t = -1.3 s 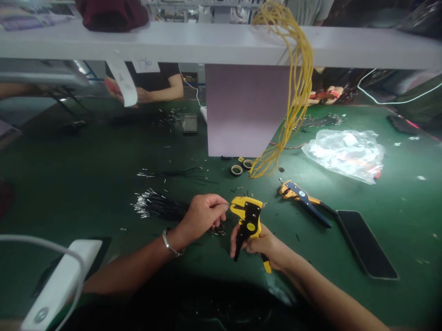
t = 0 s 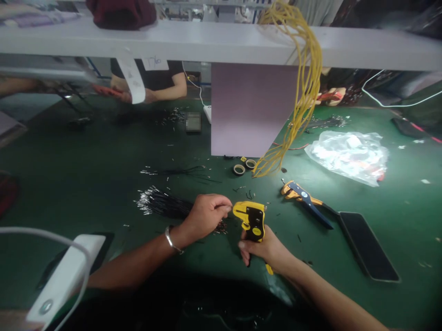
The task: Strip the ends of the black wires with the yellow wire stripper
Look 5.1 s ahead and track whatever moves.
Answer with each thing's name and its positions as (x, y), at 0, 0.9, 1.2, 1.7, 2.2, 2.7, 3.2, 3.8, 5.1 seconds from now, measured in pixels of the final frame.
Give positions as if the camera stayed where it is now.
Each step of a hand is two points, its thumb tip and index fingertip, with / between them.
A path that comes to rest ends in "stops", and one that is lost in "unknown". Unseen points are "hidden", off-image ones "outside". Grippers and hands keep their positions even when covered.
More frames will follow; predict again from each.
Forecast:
yellow and black wire stripper: (256, 230) (262, 231) (273, 228) (266, 227) (256, 224) (259, 216) (255, 220) (252, 223) (258, 223)
thin black wire: (232, 208) (229, 205) (229, 205) (231, 202) (232, 198) (231, 202) (232, 200) (236, 204) (231, 203)
left hand: (228, 208)/(232, 211) (226, 205)/(231, 211) (225, 204)/(230, 209) (226, 202)/(231, 207) (227, 202)/(233, 203) (231, 204)/(232, 203) (232, 201)/(232, 201) (239, 207)/(236, 207) (226, 205)/(231, 207)
right hand: (237, 244)/(245, 246) (245, 244)/(251, 244) (252, 240)/(257, 243) (248, 244)/(248, 237) (243, 241)/(241, 234) (244, 231)/(242, 223) (244, 238)/(241, 229) (244, 241)/(241, 237) (254, 249)/(242, 242)

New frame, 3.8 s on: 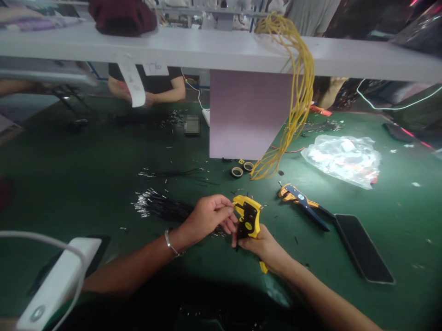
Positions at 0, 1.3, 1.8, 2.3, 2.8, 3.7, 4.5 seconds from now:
thin black wire: (233, 207) (228, 205) (228, 206) (233, 214) (238, 220) stops
left hand: (236, 210)/(233, 210) (223, 208)/(228, 209) (224, 208)/(227, 208) (231, 216)/(232, 218) (236, 222)/(236, 225) (239, 225)/(238, 229) (239, 221)/(239, 224)
right hand: (241, 244)/(238, 240) (251, 252)/(239, 244) (250, 245)/(240, 234) (247, 245)/(238, 230) (243, 244)/(236, 238) (233, 237)/(237, 239) (235, 231)/(241, 235)

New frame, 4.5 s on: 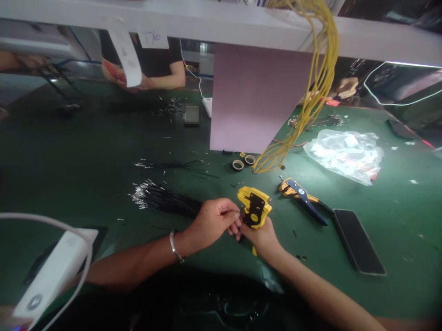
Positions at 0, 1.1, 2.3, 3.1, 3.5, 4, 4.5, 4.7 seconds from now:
yellow and black wire stripper: (254, 217) (255, 224) stops
thin black wire: (239, 213) (231, 200) stops
left hand: (240, 215)/(240, 217) (228, 202)/(232, 202) stops
right hand: (235, 224)/(241, 228) (241, 245)/(239, 237) (240, 243)/(242, 243) (238, 240)/(243, 242) stops

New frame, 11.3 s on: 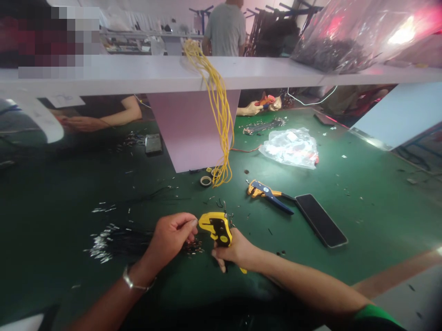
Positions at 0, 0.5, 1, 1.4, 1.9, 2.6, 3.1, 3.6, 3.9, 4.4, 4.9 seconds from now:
left hand: (198, 221)/(198, 228) (198, 220)/(197, 229) (198, 219)/(198, 228) (196, 221)/(198, 228) (196, 222)/(197, 230) (194, 224)/(198, 230) (188, 223)/(194, 227) (192, 228)/(197, 232) (194, 227)/(198, 233) stops
right hand: (213, 255)/(222, 265) (212, 254)/(222, 265) (212, 254)/(222, 262) (212, 253)/(219, 258) (216, 258)/(219, 258) (219, 259)/(222, 262) (219, 259)/(218, 257) (214, 268)/(213, 265) (212, 266)/(213, 265) (210, 265)/(215, 265) (210, 263)/(215, 261)

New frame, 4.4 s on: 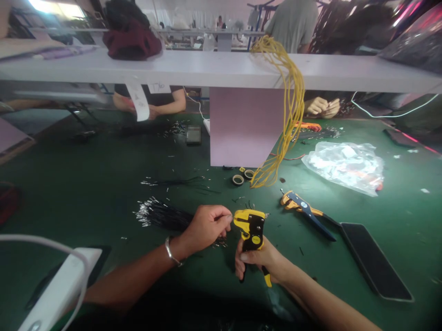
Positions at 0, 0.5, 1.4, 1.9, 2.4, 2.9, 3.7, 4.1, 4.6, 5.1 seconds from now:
yellow and black wire stripper: (255, 239) (255, 239) (255, 241) (260, 240) (259, 234) (254, 236) (268, 228) stops
thin black wire: (232, 217) (232, 216) (232, 217) (234, 214) (228, 210) (230, 214) (243, 232) stops
left hand: (230, 218)/(231, 226) (230, 218)/(231, 226) (230, 218)/(231, 226) (229, 216)/(230, 223) (225, 211)/(228, 217) (226, 215)/(231, 217) (237, 232)/(245, 243) (237, 232)/(244, 247) (237, 238)/(246, 248) (239, 238)/(244, 242)
right hand: (240, 258)/(242, 260) (239, 257)/(242, 256) (237, 256)/(242, 256) (238, 252)/(244, 253) (242, 252)/(243, 248) (239, 255)/(238, 248) (248, 235)/(248, 234) stops

